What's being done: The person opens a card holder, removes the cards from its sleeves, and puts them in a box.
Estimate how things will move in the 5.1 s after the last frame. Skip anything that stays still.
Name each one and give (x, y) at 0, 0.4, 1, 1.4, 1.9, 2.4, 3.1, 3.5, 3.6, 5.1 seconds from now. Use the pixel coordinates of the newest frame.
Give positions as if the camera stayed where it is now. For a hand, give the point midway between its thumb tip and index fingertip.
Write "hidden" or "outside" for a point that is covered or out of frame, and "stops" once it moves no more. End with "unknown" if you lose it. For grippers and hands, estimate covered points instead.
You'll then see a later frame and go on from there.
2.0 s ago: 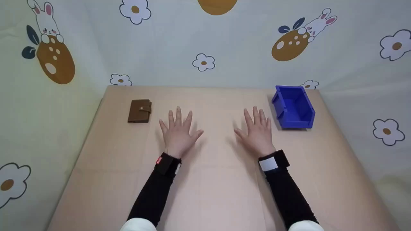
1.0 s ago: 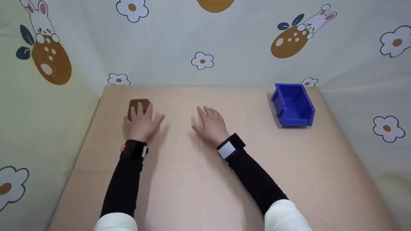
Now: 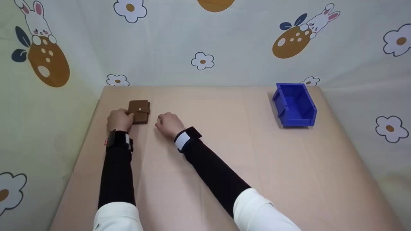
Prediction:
brown leather card holder: (139, 112) (140, 112) (140, 113) (140, 114) (152, 111) (179, 108) (214, 120) (219, 126) (219, 127) (217, 131)
left hand: (126, 116) (127, 118) (128, 120) (130, 120) (140, 115) (167, 114) (202, 126) (208, 132) (208, 132) (207, 137)
right hand: (156, 124) (149, 125) (146, 121) (148, 121) (160, 116) (187, 115) (222, 126) (226, 132) (226, 133) (223, 131)

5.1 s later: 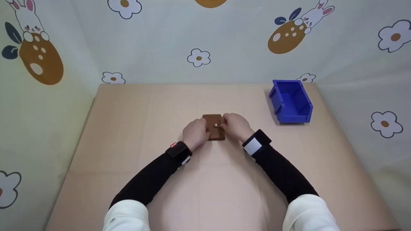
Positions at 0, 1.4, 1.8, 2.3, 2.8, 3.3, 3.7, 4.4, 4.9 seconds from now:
left hand: (204, 134) (204, 133) (204, 133) (204, 132) (204, 133) (204, 133) (204, 133) (204, 133) (214, 132)
right hand: (220, 127) (215, 126) (216, 126) (216, 125) (221, 123) (228, 122) (232, 125) (232, 128) (232, 129)

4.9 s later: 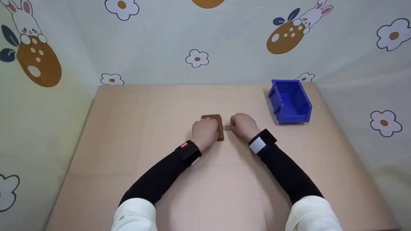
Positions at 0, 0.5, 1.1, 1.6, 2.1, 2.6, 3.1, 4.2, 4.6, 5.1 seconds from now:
brown leather card holder: (215, 126) (213, 125) (213, 125) (214, 126) (213, 125) (212, 125) (212, 127) (204, 128) stops
left hand: (213, 133) (219, 136) (218, 134) (216, 132) (217, 134) (216, 130) (207, 130) (181, 136) stops

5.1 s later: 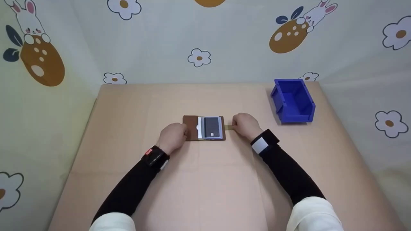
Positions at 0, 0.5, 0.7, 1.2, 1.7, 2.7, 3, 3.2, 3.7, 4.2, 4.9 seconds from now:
left hand: (181, 138) (180, 136) (180, 136) (180, 136) (181, 135) (186, 132) (194, 128) (196, 129) (197, 132) (199, 132) (200, 133)
right hand: (232, 129) (232, 129) (232, 129) (224, 127) (218, 127) stops

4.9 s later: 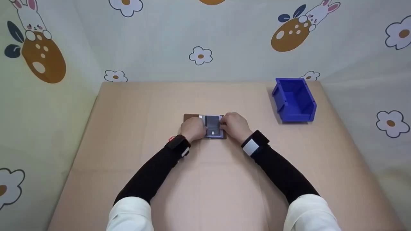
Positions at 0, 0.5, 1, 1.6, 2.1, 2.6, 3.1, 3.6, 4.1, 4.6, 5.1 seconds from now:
black chip card: (213, 126) (208, 125) (202, 124) (201, 118) (208, 112) (211, 111) (212, 111) (214, 111) (216, 112) (222, 109) (244, 104)
left hand: (201, 131) (196, 131) (190, 130) (188, 125) (196, 120) (198, 119) (199, 119) (202, 121) (204, 121) (201, 119) (186, 123)
right hand: (218, 128) (218, 127) (217, 127) (217, 128) (218, 128) (219, 128) (223, 112) (220, 115) (221, 115) (227, 112) (249, 106)

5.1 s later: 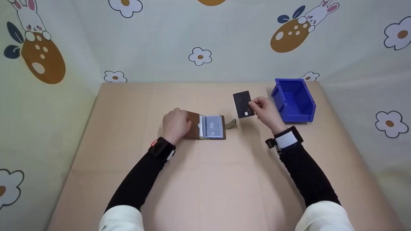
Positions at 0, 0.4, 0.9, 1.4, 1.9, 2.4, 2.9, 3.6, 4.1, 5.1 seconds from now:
black chip card: (244, 105) (256, 101) (280, 95) (298, 95) (298, 95) (290, 108) stops
right hand: (248, 107) (261, 103) (286, 97) (307, 96) (307, 96) (302, 95) (275, 97) (230, 116) (221, 123) (217, 125)

